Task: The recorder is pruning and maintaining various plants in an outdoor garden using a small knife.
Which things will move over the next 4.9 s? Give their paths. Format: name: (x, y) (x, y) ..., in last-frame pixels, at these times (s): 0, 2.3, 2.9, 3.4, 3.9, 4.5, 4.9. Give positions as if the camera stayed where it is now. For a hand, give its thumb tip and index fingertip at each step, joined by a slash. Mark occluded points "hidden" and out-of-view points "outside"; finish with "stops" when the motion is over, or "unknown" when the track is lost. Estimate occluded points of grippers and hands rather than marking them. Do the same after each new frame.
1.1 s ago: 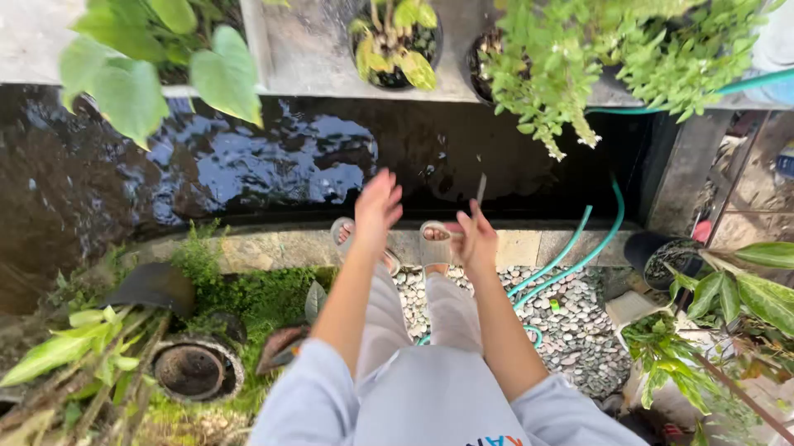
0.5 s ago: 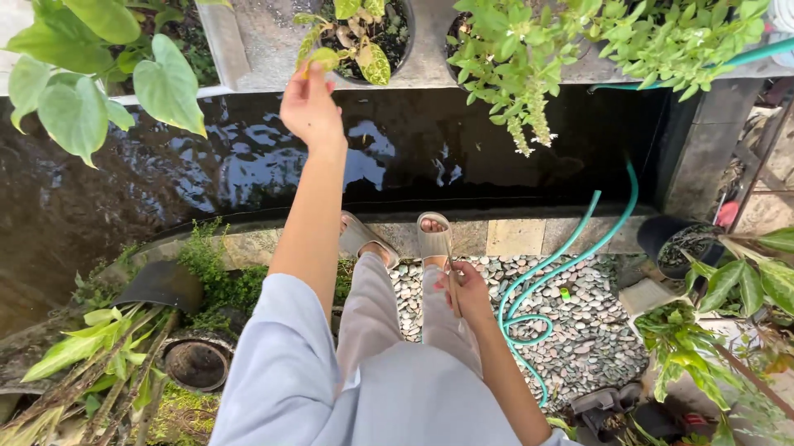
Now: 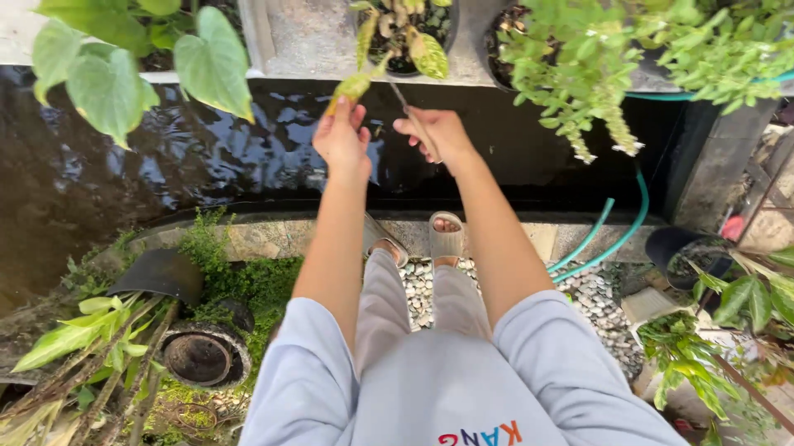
small knife with wooden handle: (414, 121) (454, 34) (499, 230) (506, 259) (505, 269) (529, 331) (589, 445)
small yellowed leaf with stalk: (351, 89) hidden (350, 99) (417, 95) (389, 161) (435, 298) (383, 288)
left hand: (340, 97)/(345, 97) (291, 6)/(295, 14) (376, 77)/(368, 78) (443, 98)/(426, 73) (409, 152)/(401, 164) (424, 291)/(443, 270) (380, 290)/(387, 293)
right hand: (396, 122)/(400, 113) outside/(431, 22) (486, 228)/(497, 221) (495, 254)/(505, 249) (497, 264)/(506, 260) (530, 320)/(527, 317) outside/(593, 438)

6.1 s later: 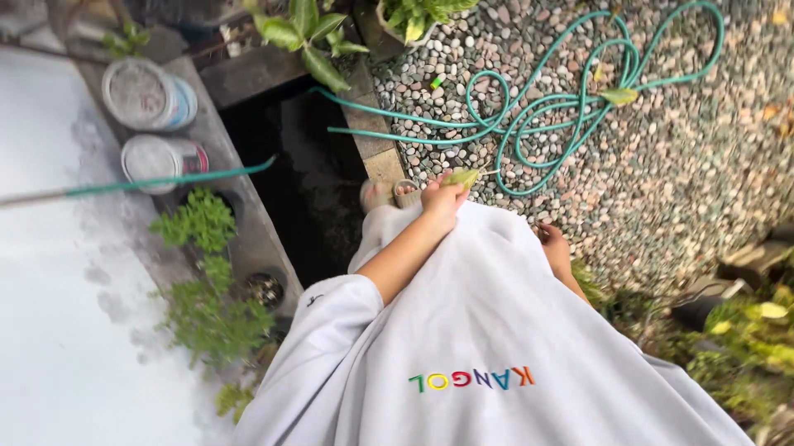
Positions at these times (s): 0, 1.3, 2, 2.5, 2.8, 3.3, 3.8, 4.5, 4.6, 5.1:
small knife with wooden handle: (542, 233) (588, 234) (462, 56) (429, 24) (429, 8) (440, 16) (435, 21) (429, 12) (427, 30) (459, 22)
green leaf with yellow tip: hidden outside (398, 61) (396, 64) (401, 72) (402, 78) (393, 91) (390, 106) (391, 108) (413, 138)
left hand: (460, 185)/(452, 173) (417, 36)/(419, 42) (402, 58)/(397, 61) (397, 54)/(391, 53) (402, 55)/(398, 54) (402, 47)/(398, 47) (395, 51)/(391, 49) (395, 57)/(392, 55) (398, 61)/(394, 59) (431, 76)/(424, 73)
right hand: (532, 229)/(541, 226) (582, 230)/(589, 233) (462, 57)/(461, 61) (429, 16)/(430, 27) (427, 2)/(430, 10) (438, 8)/(442, 12) (428, 11)/(435, 17) outside (424, 18)/(430, 25) (454, 21)/(460, 30)

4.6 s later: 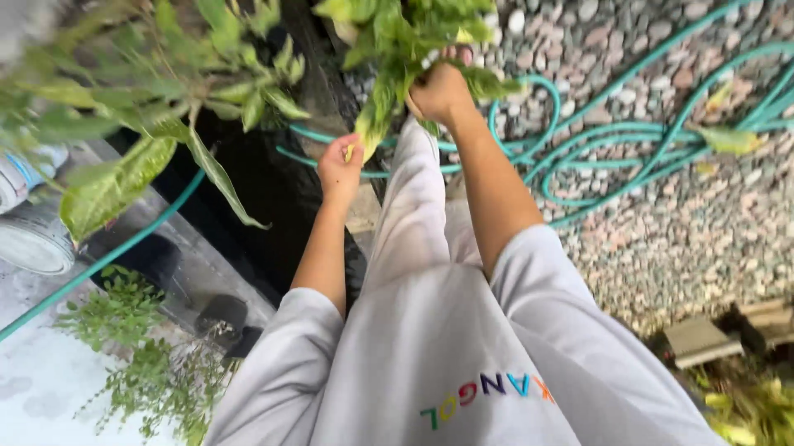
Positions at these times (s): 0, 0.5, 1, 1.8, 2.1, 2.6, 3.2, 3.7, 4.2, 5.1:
small knife with wooden handle: (414, 104) (471, 123) (574, 205) (526, 66) (506, 10) (537, 49) hidden hidden outside (396, 25)
green leaf with yellow tip: (370, 129) (398, 184) (600, 25) stops
narrow green leaf: hidden hidden (360, 5) (360, 5) (360, 5) (360, 5) (358, 34) (359, 33) (364, 35) (367, 51)
left hand: (362, 148)/(357, 138) (407, 208)/(398, 192) (453, 107)/(453, 100) (426, 67)/(428, 71) (437, 12)/outside (434, 31)/(438, 16) (348, 51)/(339, 50) (348, 51)/(338, 51) (351, 51)/(345, 40) (358, 67)/(355, 60)
right hand: (412, 83)/(424, 90) (460, 131)/(472, 131) (566, 201)/(581, 185) (479, 32)/(477, 49) (501, 18)/(511, 15) (547, 35)/(569, 20) (461, 19)/(464, 24) (443, 12)/(447, 11) outside (393, 36)/(398, 37)

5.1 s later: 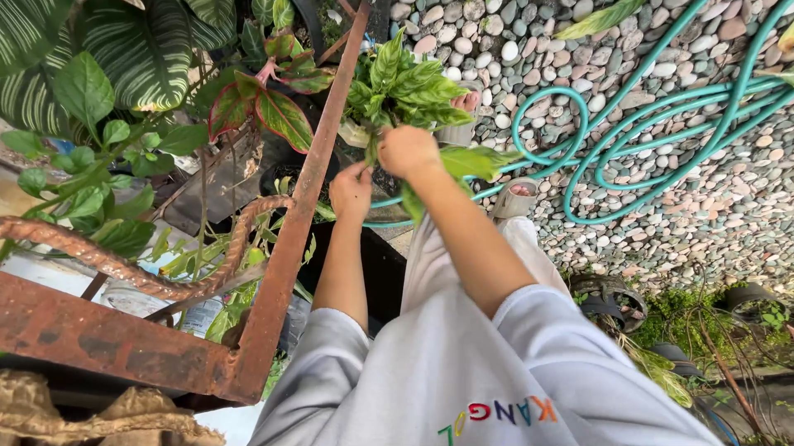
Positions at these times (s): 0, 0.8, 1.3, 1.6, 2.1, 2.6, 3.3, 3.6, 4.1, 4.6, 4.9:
small knife with wooden handle: (385, 134) (391, 131) (388, 130) (396, 132) (405, 131) (394, 133) (634, 208) (755, 304) (676, 361) (543, 367) (484, 371)
narrow green leaf: (371, 151) (360, 127) (366, 143) (364, 144) (363, 143) (367, 146) (474, 161) (564, 85) outside stops
left hand: (367, 169)/(364, 162) (338, 151)/(336, 154) (356, 169)/(348, 172) (355, 168)/(343, 169) (341, 163)/(341, 160) (342, 170)/(345, 173) (509, 226)/(500, 210) (732, 259)/(711, 208) (490, 380)/(448, 349) (484, 369)/(472, 353) (469, 391)/(462, 372)
right hand: (384, 146)/(390, 140) (389, 124)/(397, 125) (385, 123)/(402, 128) (388, 122)/(407, 135) (395, 118)/(400, 135) (377, 126)/(395, 141) (606, 212)/(633, 181) (752, 300)/(784, 278) (668, 359)/(683, 334) (534, 374)/(536, 345) (480, 379)/(479, 357)

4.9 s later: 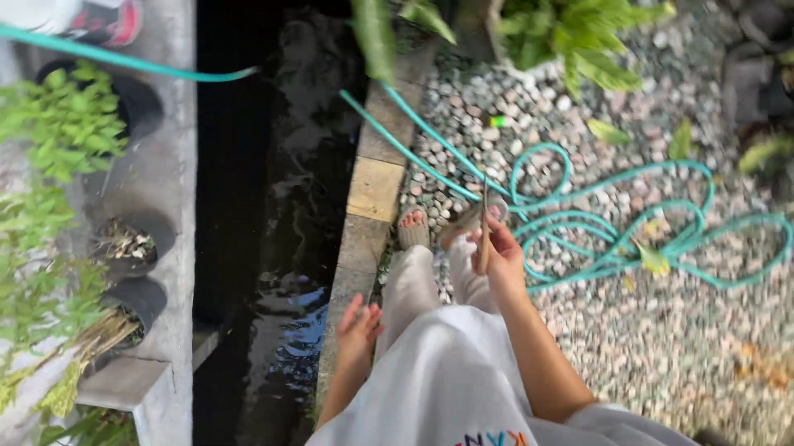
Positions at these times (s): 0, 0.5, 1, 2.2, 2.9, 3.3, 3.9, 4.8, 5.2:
small knife with wooden handle: (484, 233) (464, 191) (507, 110) (504, 127) hidden hidden hidden hidden hidden
left hand: (368, 311)/(359, 297) (377, 243)/(365, 229) (379, 76)/(384, 74) outside (411, 61)/(415, 51) (402, 69)/(406, 61) outside outside outside
right hand: (480, 234)/(483, 220) (457, 192)/(459, 173) (502, 109)/(500, 100) (504, 125)/(501, 116) unknown

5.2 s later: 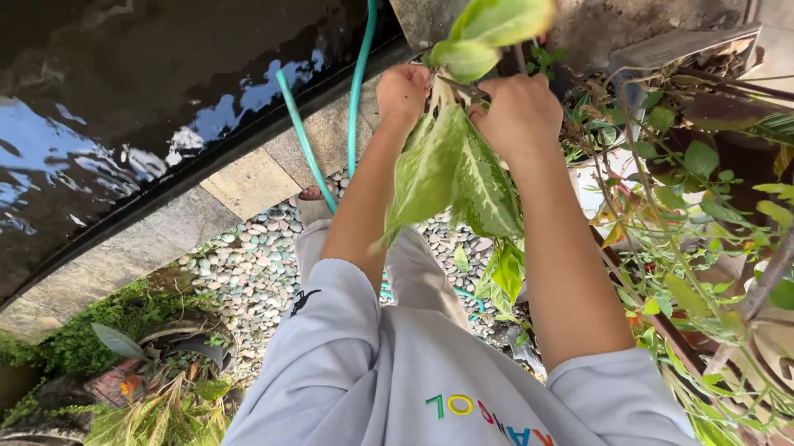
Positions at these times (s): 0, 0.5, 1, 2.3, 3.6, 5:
small knife with wooden handle: hidden hidden hidden hidden (404, 428) (520, 385)
broad variegated leaf with brown tip: (506, 19) (506, 19) (504, 16) (466, 8) (423, 358) hidden
left hand: (417, 74)/(424, 78) (434, 37)/(434, 36) (441, 41)/(431, 49) (469, 49)/(463, 44) (405, 371)/(413, 364) (565, 232)/(548, 214)
right hand: (475, 111)/(487, 87) (490, 96)/(508, 78) (462, 88)/(474, 72) (454, 97)/(466, 74) (392, 438)/(416, 423) (526, 379)/(538, 353)

